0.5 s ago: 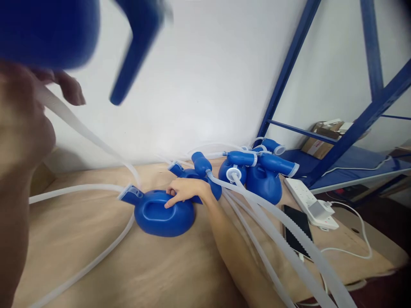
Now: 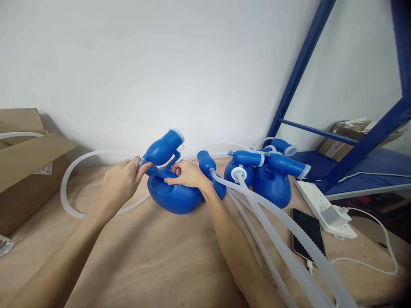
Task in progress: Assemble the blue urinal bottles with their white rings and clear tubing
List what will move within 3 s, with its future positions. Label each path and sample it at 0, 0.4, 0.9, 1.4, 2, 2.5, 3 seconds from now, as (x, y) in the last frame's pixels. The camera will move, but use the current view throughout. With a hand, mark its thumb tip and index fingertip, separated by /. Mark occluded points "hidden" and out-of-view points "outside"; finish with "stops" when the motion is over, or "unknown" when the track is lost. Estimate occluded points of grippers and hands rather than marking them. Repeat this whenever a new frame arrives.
blue urinal bottle: (175, 193) (177, 185) (170, 185) (143, 186) (115, 178) stops
blue funnel with white cap: (162, 149) (164, 154) (109, 157) stops
clear corrugated tube: (66, 184) (37, 168) outside stops
black computer mouse: hidden hidden hidden hidden outside (40, 274) (80, 250)
left hand: (147, 163)/(140, 171) (152, 171)/(143, 177) (153, 191)/(142, 166) (152, 194)/(136, 178) (89, 203)/(89, 202) unknown
right hand: (164, 181)/(176, 178) (165, 172)/(177, 172) (164, 163)/(178, 171) (142, 195)/(146, 177) (153, 207)/(152, 198) (184, 205)/(177, 200) (207, 207)/(200, 204)

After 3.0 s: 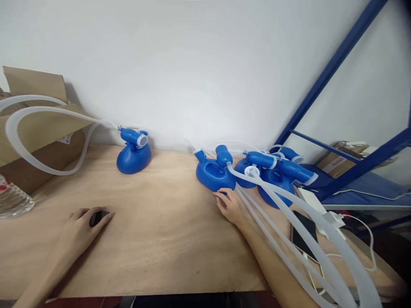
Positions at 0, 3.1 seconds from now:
left hand: (106, 210)/(103, 210) (196, 242)/(203, 235)
right hand: (220, 197)/(213, 194) (241, 173)/(248, 164)

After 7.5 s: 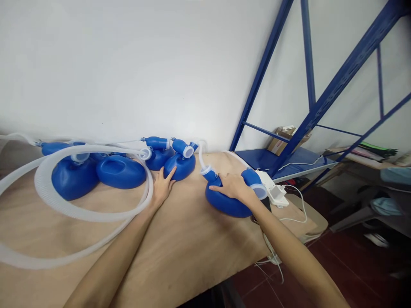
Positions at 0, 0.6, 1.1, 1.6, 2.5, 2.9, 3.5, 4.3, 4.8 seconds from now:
blue urinal bottle: (228, 200) (194, 224) (186, 211) (189, 208) (190, 209) (190, 208) (192, 208) (195, 207) (199, 206)
blue funnel with white cap: (254, 183) (224, 199) (208, 185) (212, 200) (214, 200) (214, 199) (218, 200) (221, 197) (223, 195)
clear corrugated tube: (202, 157) (194, 154) (189, 156) (188, 158) (187, 160) (186, 161) (181, 165) (193, 174) (193, 174)
white plastic ring: (206, 171) (206, 171) (206, 171) (206, 171) (206, 171) (206, 171) (206, 171) (161, 192) (151, 188)
translucent white cap with strap: (258, 192) (225, 213) (218, 200) (212, 206) (215, 206) (214, 204) (219, 205) (222, 203) (225, 202)
left hand: (173, 178)/(174, 167) (160, 184)/(167, 171) (169, 189)/(173, 185) (171, 193)/(174, 192) (157, 186)/(159, 185) (163, 178)/(161, 182) (138, 165)/(132, 155) (173, 196)/(154, 195) (158, 191)/(148, 196)
right hand: (209, 185)/(219, 178) (169, 203)/(188, 190) (168, 214)/(173, 186) (185, 206)/(181, 183) (190, 199)/(196, 195) (190, 199)/(198, 195) (194, 201)/(202, 195) (199, 201)/(200, 194) (203, 190)/(195, 175)

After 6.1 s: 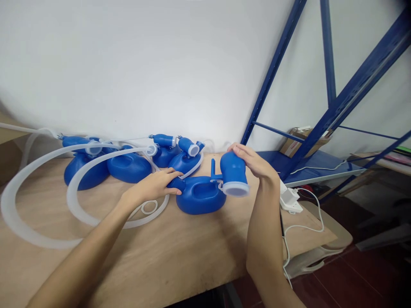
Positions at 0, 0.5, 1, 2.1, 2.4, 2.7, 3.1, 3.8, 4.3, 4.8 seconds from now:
blue funnel with white cap: (234, 173) (203, 145) (191, 158) (189, 159) (189, 157) (191, 157) (204, 143) (191, 152) (189, 152) (182, 155)
clear corrugated tube: (198, 166) (250, 122) hidden (266, 162) (266, 161) (264, 160) (267, 159) (258, 156) (261, 158) (263, 158)
translucent white cap with strap: (236, 190) (176, 157) hidden (173, 168) (174, 168) (175, 167) (175, 166) (173, 181) (157, 174) (139, 194)
white plastic ring: hidden hidden hidden hidden hidden hidden (187, 146) (173, 160) (171, 158) (165, 164)
left hand: (185, 190)/(185, 175) (197, 174)/(184, 130) (153, 152)/(173, 147) (173, 155)/(182, 158) (174, 155)/(183, 159) (175, 156)/(184, 158) (183, 163)/(181, 152) (177, 168)/(172, 178) (165, 162)/(165, 173) (164, 152)/(163, 166)
right hand: (229, 145)/(225, 156) (229, 133)/(230, 127) unknown

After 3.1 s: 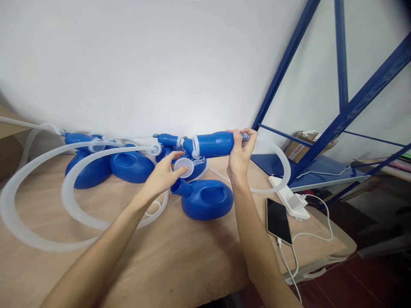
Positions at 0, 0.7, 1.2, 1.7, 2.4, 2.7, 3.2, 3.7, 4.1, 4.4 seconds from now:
blue funnel with white cap: (215, 145) (202, 154) (199, 153) (192, 157) (204, 153) (182, 161) (169, 152) (173, 157) (174, 155) (176, 156)
clear corrugated tube: (285, 164) (277, 161) (279, 163) (281, 163) (288, 160) (279, 163) (272, 163) (276, 163) stops
translucent white cap with strap: (184, 168) (183, 184) (165, 176) (147, 198) stops
white plastic ring: (196, 147) (182, 161) (179, 160) (172, 165) (159, 200) stops
left hand: (190, 164)/(187, 153) (185, 170)/(179, 180) (171, 163)/(171, 174) (172, 153)/(169, 167) (166, 174)/(160, 173) (182, 174)/(180, 145) (174, 164)/(168, 139) (175, 165)/(172, 146) (176, 165)/(171, 142) (179, 166)/(177, 147)
right hand: (237, 129)/(240, 132) (227, 129)/(228, 132) (221, 131)/(223, 130) (203, 140)/(211, 132) (227, 130)/(229, 134) (209, 138)/(207, 136) (200, 147)/(199, 132) (199, 148)/(195, 133) (200, 148)/(197, 140) (202, 144)/(198, 139)

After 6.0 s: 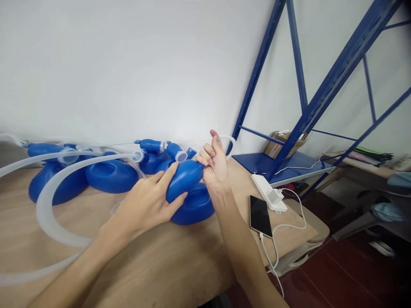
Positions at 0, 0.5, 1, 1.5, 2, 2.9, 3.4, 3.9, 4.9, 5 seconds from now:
blue urinal bottle: (193, 207) (193, 207) (193, 207) (193, 207) (193, 207) (195, 208) (203, 207) (261, 193) (242, 171) (240, 170)
blue funnel with white cap: (185, 179) (194, 190) (205, 203) (199, 198) (192, 193) (197, 186) (231, 176) (272, 163) (243, 152) (245, 153)
clear corrugated tube: (232, 144) (239, 133) (262, 130) (226, 161) (220, 153) stops
left hand: (185, 190)/(178, 163) (188, 183)/(192, 201) (206, 224)/(206, 190) (190, 212)/(195, 179) (196, 197)/(196, 177) (170, 193)/(171, 179) (183, 200)/(174, 190) (176, 219)/(186, 191) unknown
right hand: (215, 130)/(208, 129) (242, 129)/(236, 115) (269, 130)/(263, 115) (271, 127)/(267, 127) (197, 181)/(196, 179) (203, 176)/(197, 173) unknown

